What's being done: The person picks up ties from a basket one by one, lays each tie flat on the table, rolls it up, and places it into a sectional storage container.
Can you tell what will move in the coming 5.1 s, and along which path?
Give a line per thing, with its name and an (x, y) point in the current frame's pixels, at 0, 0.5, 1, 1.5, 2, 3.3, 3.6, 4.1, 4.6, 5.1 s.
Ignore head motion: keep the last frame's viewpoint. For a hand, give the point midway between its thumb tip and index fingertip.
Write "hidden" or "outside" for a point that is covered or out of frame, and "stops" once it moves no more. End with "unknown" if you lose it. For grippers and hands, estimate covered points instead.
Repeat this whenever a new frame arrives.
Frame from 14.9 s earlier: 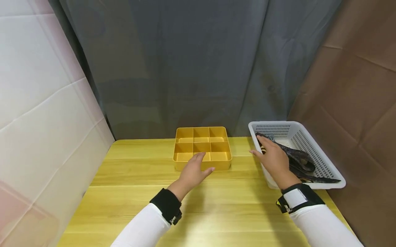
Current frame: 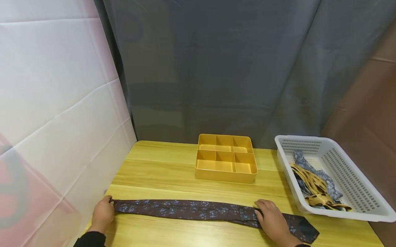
dark brown tie with blue paw prints: (204, 211) (192, 210) (205, 208) (206, 209) (212, 210) (217, 211) stops
left hand: (114, 201) (116, 199) (118, 199) (124, 194) (153, 195) (155, 203) (152, 205) (152, 207) (151, 207) (151, 203)
right hand: (258, 208) (198, 198) (173, 201) (163, 204) (162, 205) (166, 207) (166, 208) (167, 210) (170, 211) (170, 209)

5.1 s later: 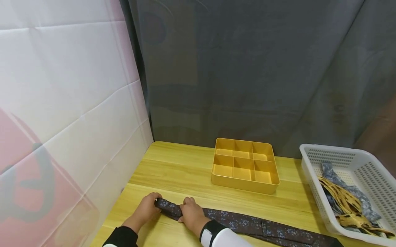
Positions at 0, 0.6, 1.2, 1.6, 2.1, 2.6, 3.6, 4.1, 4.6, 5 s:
dark brown tie with blue paw prints: (235, 222) (240, 223) (249, 225) (251, 226) (251, 225) (247, 225) (250, 224) (250, 224) (253, 226) (259, 228)
left hand: (165, 206) (187, 209) (194, 213) (197, 216) (198, 218) (182, 214) (185, 217) (184, 212) (199, 215) (207, 219)
right hand: (184, 215) (185, 216) (190, 212) (195, 214) (199, 215) (202, 214) (205, 216) (201, 214) (201, 213) (208, 216)

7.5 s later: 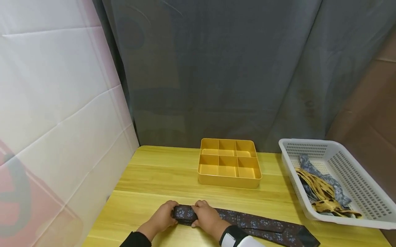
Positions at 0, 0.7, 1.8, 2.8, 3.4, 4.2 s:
left hand: (183, 216) (181, 215) (196, 218) (197, 222) (195, 222) (188, 216)
right hand: (196, 217) (185, 222) (202, 218) (208, 223) (207, 222) (201, 220)

